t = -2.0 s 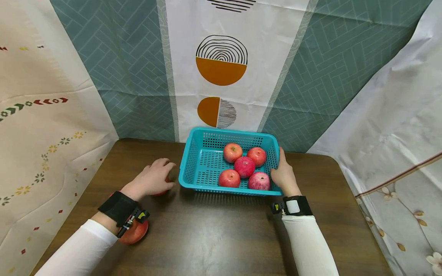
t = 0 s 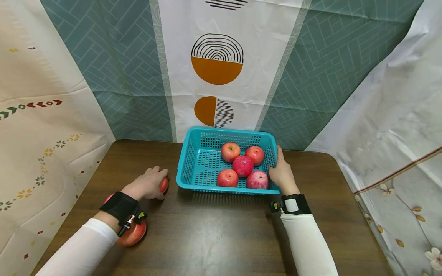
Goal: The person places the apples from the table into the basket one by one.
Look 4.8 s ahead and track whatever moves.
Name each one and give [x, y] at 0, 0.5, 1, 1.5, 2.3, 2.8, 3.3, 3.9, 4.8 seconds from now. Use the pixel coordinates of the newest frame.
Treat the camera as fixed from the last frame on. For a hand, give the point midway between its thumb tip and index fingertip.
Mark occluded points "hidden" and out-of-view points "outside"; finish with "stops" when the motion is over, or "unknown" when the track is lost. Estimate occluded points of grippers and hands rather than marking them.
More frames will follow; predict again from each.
red apple: [158, 184] [158, 184] [157, 183] [156, 182] [160, 164] [170, 156] [189, 159] [206, 163] [217, 155]
left hand: [164, 188] [164, 188] [163, 186] [163, 185] [165, 166] [174, 157] [195, 161] [212, 164] [224, 153]

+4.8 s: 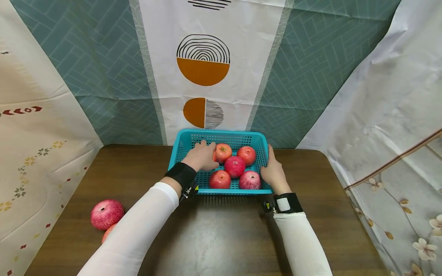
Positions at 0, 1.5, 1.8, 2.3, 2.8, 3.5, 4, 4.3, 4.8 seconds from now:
left hand: [215, 154] [214, 157] [214, 156] [214, 157] [214, 157] [214, 154] [203, 158] [189, 165] [164, 188]

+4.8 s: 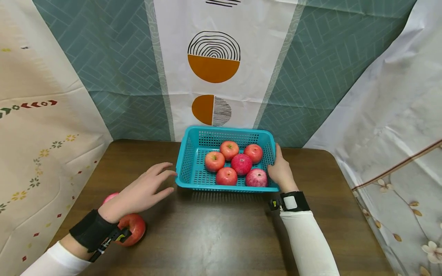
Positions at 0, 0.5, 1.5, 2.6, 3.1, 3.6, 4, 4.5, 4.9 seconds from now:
red-orange apple: [130, 230] [130, 230] [131, 231] [137, 230] [144, 222] [164, 196] [183, 179] [198, 171] [202, 169]
left hand: [173, 184] [155, 208] [139, 244] [150, 238] [154, 227] [174, 201] [194, 185] [209, 176] [212, 173]

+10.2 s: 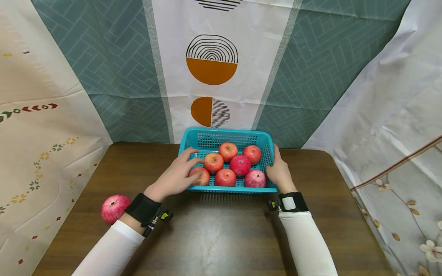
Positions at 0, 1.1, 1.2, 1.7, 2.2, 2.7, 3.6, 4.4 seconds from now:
pink-red pomegranate-like fruit: [117, 209] [117, 209] [117, 209] [117, 209] [119, 207] [120, 207] [120, 206] [131, 192]
left hand: [200, 169] [142, 183] [138, 185] [131, 198] [132, 205] [131, 210] [128, 210] [138, 194]

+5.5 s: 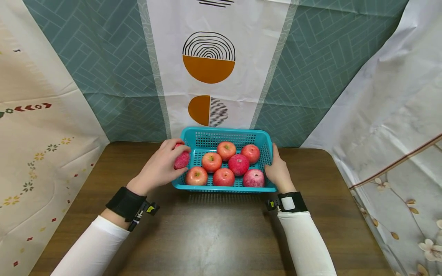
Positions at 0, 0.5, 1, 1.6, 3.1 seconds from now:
pink-red pomegranate-like fruit: [178, 156] [193, 148] [196, 149] [197, 150] hidden
left hand: [186, 162] [200, 155] [200, 155] [201, 154] [203, 151]

